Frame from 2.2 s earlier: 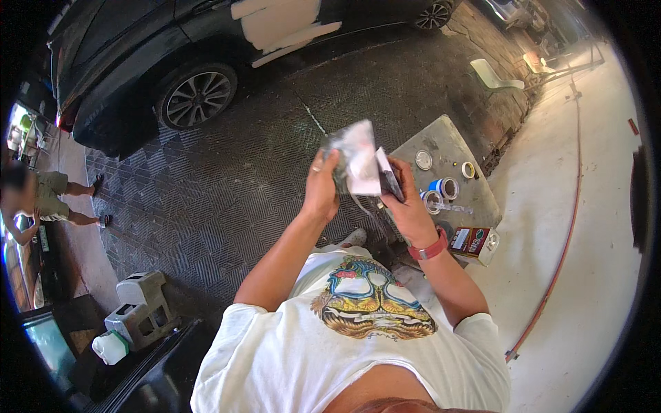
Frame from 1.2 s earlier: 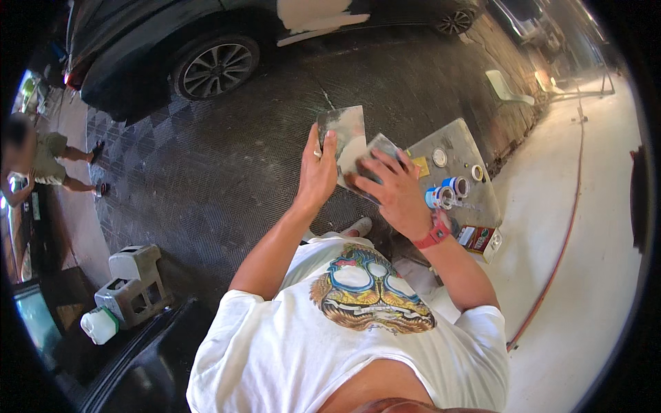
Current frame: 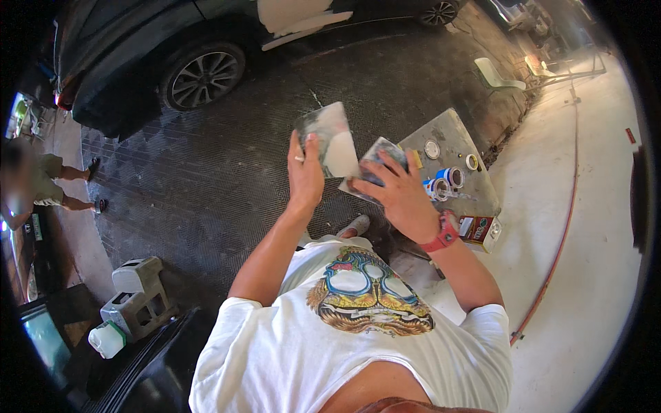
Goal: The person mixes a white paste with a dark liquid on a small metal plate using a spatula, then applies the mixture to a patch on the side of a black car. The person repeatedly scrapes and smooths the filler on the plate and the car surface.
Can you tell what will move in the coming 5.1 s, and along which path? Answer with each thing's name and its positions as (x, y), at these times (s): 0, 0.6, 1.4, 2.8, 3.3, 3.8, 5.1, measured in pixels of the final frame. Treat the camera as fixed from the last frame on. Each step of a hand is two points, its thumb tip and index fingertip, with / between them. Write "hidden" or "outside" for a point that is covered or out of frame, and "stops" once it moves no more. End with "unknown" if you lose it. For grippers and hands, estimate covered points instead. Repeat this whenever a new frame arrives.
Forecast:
metal mixing plate with filler paste: (327, 140) (366, 138) (406, 141) (323, 216) (289, 208) (269, 208) (272, 206)
flat metal spreader: (374, 170) (401, 180) (434, 157) (319, 187) (282, 181) (242, 192) (239, 192)
red hardener tube: (417, 159) (417, 159) (417, 159) (404, 167) (350, 170) (298, 175) (286, 175)
left hand: (315, 134)/(301, 125) (352, 132)/(348, 126) (401, 130)/(404, 130) (309, 214)/(312, 207) (271, 208)/(277, 201) (250, 211)/(256, 202) (255, 206)/(261, 198)
right hand: (380, 195)/(355, 182) (405, 196)/(403, 162) (422, 179)/(428, 155) (400, 174)/(404, 172) (357, 182)/(346, 181) (310, 174)/(309, 176) (278, 179)/(287, 178)

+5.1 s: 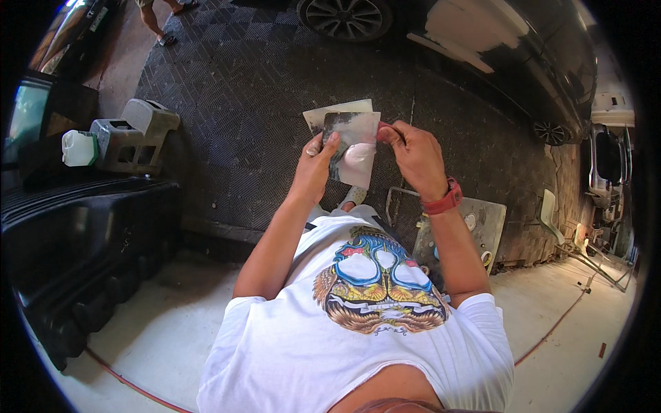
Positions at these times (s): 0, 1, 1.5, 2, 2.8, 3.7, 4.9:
metal mixing plate with filler paste: (350, 148) (351, 151) (344, 151) (365, 138) (452, 96) (447, 11) outside
flat metal spreader: (333, 110) (340, 112) (352, 118) (375, 111) (486, 91) (479, 29) (493, 19)
red hardener tube: (387, 133) (380, 132) (387, 139) (432, 213) hidden hidden hidden
left hand: (338, 134)/(344, 133) (333, 134)/(344, 135) (329, 135)/(335, 133) (357, 117)/(357, 120) (450, 81)/(437, 79) (441, 2)/(439, 4) outside
right hand: (386, 129)/(388, 136) (381, 131)/(388, 138) (385, 140)/(385, 143) (427, 211)/(434, 212) (485, 113)/(477, 89) (486, 35)/(482, 24) (496, 38)/(494, 10)

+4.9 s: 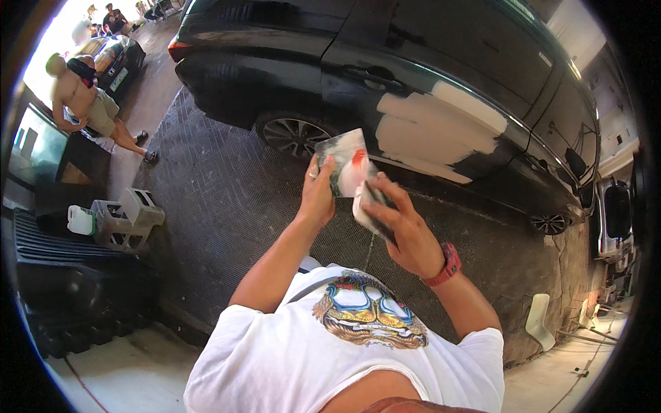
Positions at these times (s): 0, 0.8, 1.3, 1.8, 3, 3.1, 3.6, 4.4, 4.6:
metal mixing plate with filler paste: (344, 162) (342, 163) (346, 166) (350, 176) (331, 168) (325, 164) (340, 174) (360, 184) (344, 161)
flat metal spreader: (374, 211) (373, 180) (373, 182) (384, 176) (365, 185) (373, 189) (392, 162) (400, 156) (369, 176)
left hand: (329, 157)/(333, 147) (329, 154)/(333, 146) (337, 154)/(343, 150) (336, 162)/(343, 152) (314, 157)/(311, 147) (307, 157)/(307, 148) (327, 162)/(331, 154) (348, 166)/(338, 155) (337, 155)/(337, 148)
right hand: (384, 232)/(363, 205) (382, 200)/(361, 171) (376, 210)/(354, 193) (400, 198)/(386, 169) (375, 206)/(350, 195) (380, 209)/(355, 199) (393, 183)/(376, 163) (410, 173)/(387, 148) (380, 201)/(355, 186)

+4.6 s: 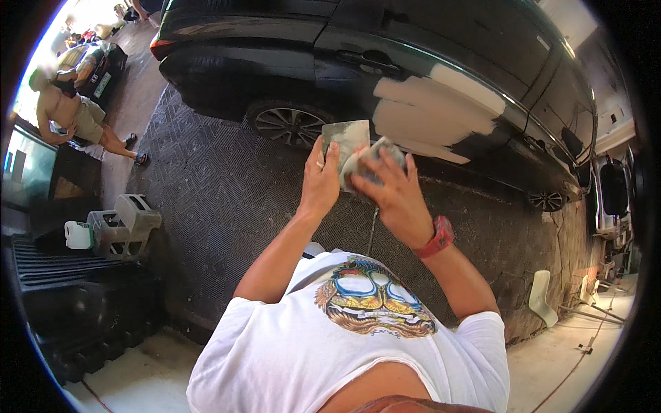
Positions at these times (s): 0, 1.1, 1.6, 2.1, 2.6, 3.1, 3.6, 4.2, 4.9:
metal mixing plate with filler paste: (346, 151) (340, 154) (365, 183) (344, 153) (334, 155) (354, 176) (324, 161) (333, 154) (350, 172)
flat metal spreader: (374, 165) (400, 181) (403, 151) (371, 196) (383, 182) (395, 198) (379, 191) (378, 180) (404, 165)
left hand: (339, 146)/(337, 137) (326, 150)/(328, 141) (345, 161)/(345, 154) (331, 151)/(334, 140) (313, 150)/(310, 141) (338, 166)/(352, 156) (310, 160)/(306, 150) (320, 153)/(322, 142) (332, 159)/(340, 149)
right hand: (386, 191)/(360, 177) (406, 181)/(401, 159) (405, 177)/(391, 155) (388, 208)/(368, 184) (384, 196)/(380, 166) (411, 195)/(412, 175) (389, 213)/(364, 202) (389, 189)/(384, 158) (410, 180)/(405, 155)

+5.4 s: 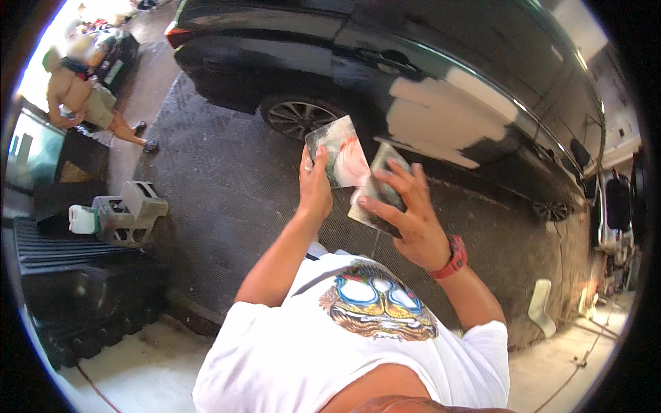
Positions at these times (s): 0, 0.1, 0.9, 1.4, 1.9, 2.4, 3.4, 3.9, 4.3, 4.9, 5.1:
metal mixing plate with filler paste: (339, 153) (353, 153) (363, 152) (352, 157) (372, 169) (358, 150) (363, 151) (358, 159) (347, 145) (368, 154) (367, 151)
flat metal spreader: (380, 190) (380, 192) (396, 180) (390, 183) (414, 159) (412, 189) (389, 184) (408, 166) (390, 181) (408, 165) (408, 164)
left hand: (325, 147)/(326, 137) (341, 146)/(346, 137) (345, 146)/(346, 136) (338, 148)/(337, 139) (359, 154)/(365, 146) (345, 144)/(352, 138) (346, 141)/(353, 134) (346, 146)/(350, 138) (336, 135)/(336, 130) (355, 140)/(355, 134) (353, 139)/(352, 133)
right hand: (395, 216)/(368, 199) (391, 206)/(372, 183) (397, 197)/(385, 168) (390, 207)/(369, 192) (422, 188)/(417, 155) (415, 192)/(414, 172) (391, 200)/(382, 170) (416, 192)/(405, 163) (399, 203)/(370, 187) (418, 182)/(391, 160) (415, 183)/(385, 164)

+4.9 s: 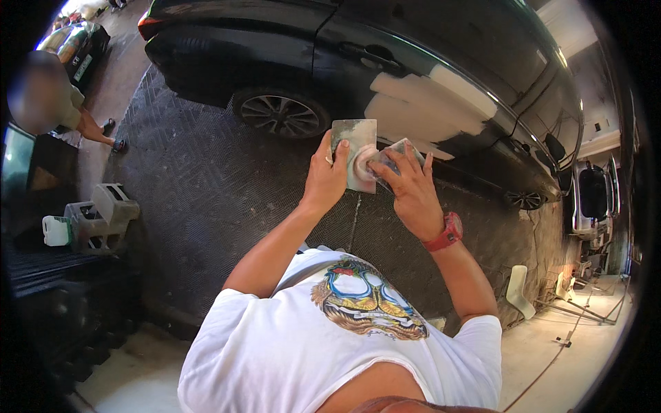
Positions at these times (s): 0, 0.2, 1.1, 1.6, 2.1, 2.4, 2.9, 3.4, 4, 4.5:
metal mixing plate with filler paste: (354, 154) (353, 150) (323, 138) (345, 153) (371, 195) (368, 175) (329, 142) (334, 157) (392, 190) (400, 184)
flat metal spreader: (397, 164) (398, 164) (382, 178) (380, 178) (424, 192) (416, 168) (357, 193) (383, 189) (423, 211) (450, 223)
left hand: (342, 140)/(339, 133) (339, 139)/(336, 131) (311, 133)/(314, 124) (327, 144)/(330, 136) (357, 169)/(360, 162) (358, 158)/(349, 150) (313, 137)/(318, 128) (320, 154)/(314, 151) (387, 181)/(386, 172) (397, 180)/(385, 169)
right hand: (406, 180)/(379, 160) (405, 183)/(375, 164) (390, 204)/(360, 191) (378, 191)/(378, 160) (422, 193)/(421, 172) (416, 189)/(413, 163) (369, 213)/(351, 187) (385, 204)/(387, 178) (431, 220)/(433, 197) (450, 246)/(442, 232)

